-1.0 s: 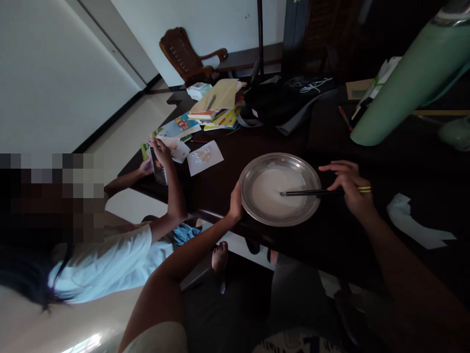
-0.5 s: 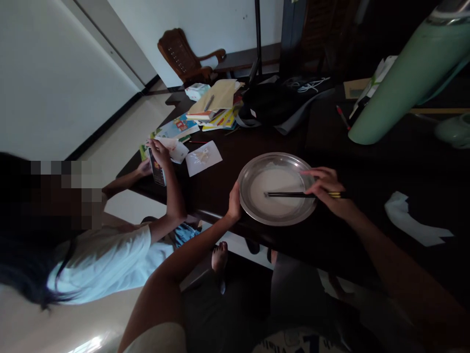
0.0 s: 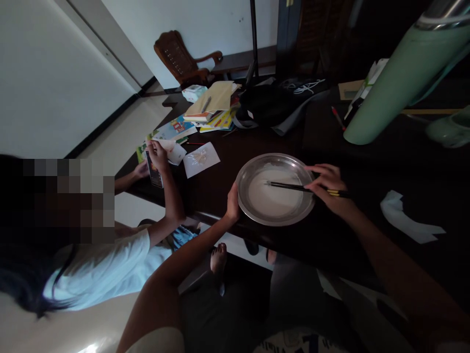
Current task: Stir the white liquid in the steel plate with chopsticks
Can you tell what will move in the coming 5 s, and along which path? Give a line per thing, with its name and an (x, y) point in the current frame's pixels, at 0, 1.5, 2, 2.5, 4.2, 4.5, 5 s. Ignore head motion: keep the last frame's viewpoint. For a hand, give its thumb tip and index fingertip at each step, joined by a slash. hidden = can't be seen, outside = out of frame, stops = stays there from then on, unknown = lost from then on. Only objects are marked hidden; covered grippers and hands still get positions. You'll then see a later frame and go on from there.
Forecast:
pair of black chopsticks with gold bands: (310, 189) (306, 194) (312, 188) (327, 186) (308, 193) (322, 192) (307, 193)
right hand: (311, 184)/(307, 191) (310, 187)/(305, 194) (313, 184)/(307, 191) (327, 177)/(317, 189) (315, 183)/(308, 192) (329, 178)/(317, 193) (316, 184)/(310, 193)

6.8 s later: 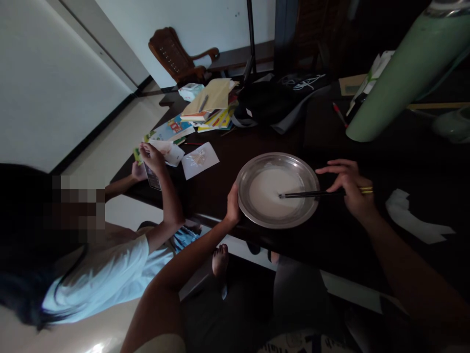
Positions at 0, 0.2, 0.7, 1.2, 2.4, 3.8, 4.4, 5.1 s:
pair of black chopsticks with gold bands: (328, 193) (313, 190) (328, 186) (333, 193) (320, 201) (333, 190) (320, 197) (324, 195)
right hand: (339, 179)/(323, 195) (318, 185)/(312, 192) (330, 178)/(321, 190) (335, 178)/(324, 195) (327, 189)/(318, 201) (338, 178)/(327, 194) (326, 185)/(319, 198) (330, 182)/(322, 196)

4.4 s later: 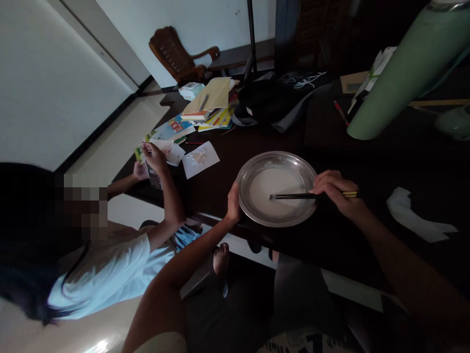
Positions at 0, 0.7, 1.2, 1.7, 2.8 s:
pair of black chopsticks with gold bands: (319, 195) (323, 193) (312, 192) (327, 188) (314, 190)

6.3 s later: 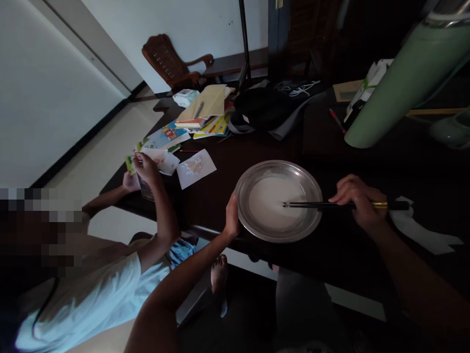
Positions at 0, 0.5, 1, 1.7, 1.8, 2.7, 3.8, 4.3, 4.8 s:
pair of black chopsticks with gold bands: (339, 205) (337, 210) (323, 208) (342, 208) (325, 212) (325, 206) (322, 210) (332, 204) (347, 208)
right hand: (345, 190)/(335, 209) (344, 195)/(334, 213) (326, 201)/(321, 210) (349, 191)/(337, 210) (329, 201)/(322, 212) (325, 200)/(321, 210) (326, 203)/(320, 212) (335, 197)/(328, 209) (354, 192)/(341, 211)

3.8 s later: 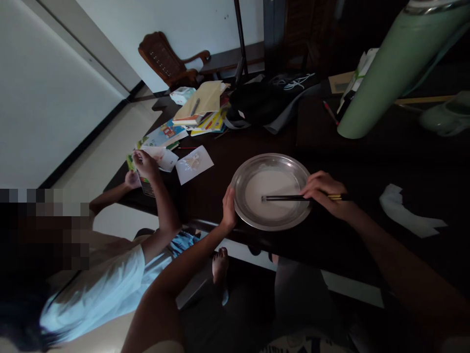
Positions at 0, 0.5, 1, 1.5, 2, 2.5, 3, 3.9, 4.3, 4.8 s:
pair of black chopsticks with gold bands: (308, 197) (316, 191) (329, 193) (317, 198) (308, 192) (323, 190) (322, 195) (308, 194) (308, 194) (315, 188)
right hand: (311, 190)/(307, 199) (319, 184)/(314, 195) (335, 178)/(325, 196) (319, 186)/(314, 199) (308, 189)/(305, 194) (324, 180)/(319, 195) (326, 181)/(320, 198) (311, 187)/(310, 197) (312, 185)/(311, 196) (312, 184)/(313, 193)

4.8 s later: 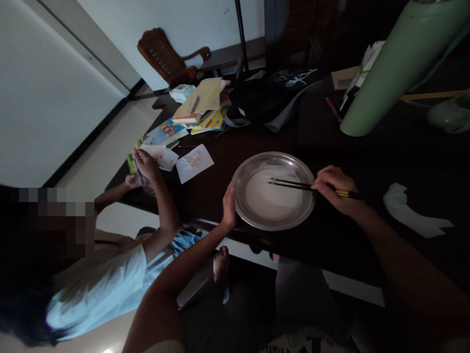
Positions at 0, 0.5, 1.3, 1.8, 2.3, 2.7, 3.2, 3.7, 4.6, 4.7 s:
pair of black chopsticks with gold bands: (316, 188) (332, 189) (329, 191) (317, 196) (310, 192) (310, 196) (321, 189) (332, 193) (312, 197) (311, 190)
right hand: (314, 184)/(314, 193) (334, 175)/(326, 193) (333, 175)/(325, 193) (319, 183)/(317, 198) (310, 187)/(312, 196) (313, 187)/(313, 199) (320, 181)/(318, 194) (333, 176)/(325, 194) (313, 187)/(313, 198) (308, 188)/(313, 195)

